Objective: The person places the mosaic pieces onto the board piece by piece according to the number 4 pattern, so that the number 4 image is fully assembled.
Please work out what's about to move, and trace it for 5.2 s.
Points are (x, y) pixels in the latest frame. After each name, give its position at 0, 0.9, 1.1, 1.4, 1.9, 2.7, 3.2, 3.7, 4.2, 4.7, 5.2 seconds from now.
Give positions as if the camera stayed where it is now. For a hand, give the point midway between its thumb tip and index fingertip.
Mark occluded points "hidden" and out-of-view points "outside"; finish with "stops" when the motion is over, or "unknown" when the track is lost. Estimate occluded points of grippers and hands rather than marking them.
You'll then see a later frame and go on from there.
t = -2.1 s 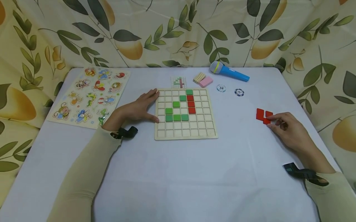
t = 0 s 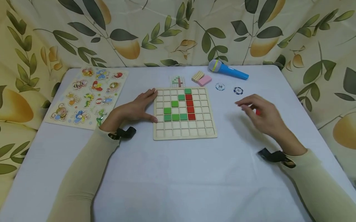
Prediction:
red square mosaic tile: hidden (269, 113) (263, 110) (216, 121) (192, 124) stops
red square mosaic tile: (259, 115) (259, 115) (259, 115) (259, 115) (259, 115) (259, 115) (260, 115) (257, 114) (197, 132) (192, 131) (193, 131)
right hand: (244, 105) (273, 113) (265, 112) (222, 123) (199, 127) (268, 109) (269, 116) (263, 117) (207, 138) (202, 137) (219, 122)

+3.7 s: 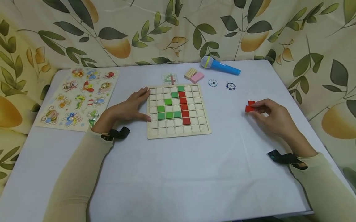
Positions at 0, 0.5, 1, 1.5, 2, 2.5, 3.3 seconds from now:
red square mosaic tile: (249, 109) (191, 129) (187, 128) stops
right hand: (255, 111) (201, 134) (196, 134) (212, 119) (259, 101) (252, 103) unknown

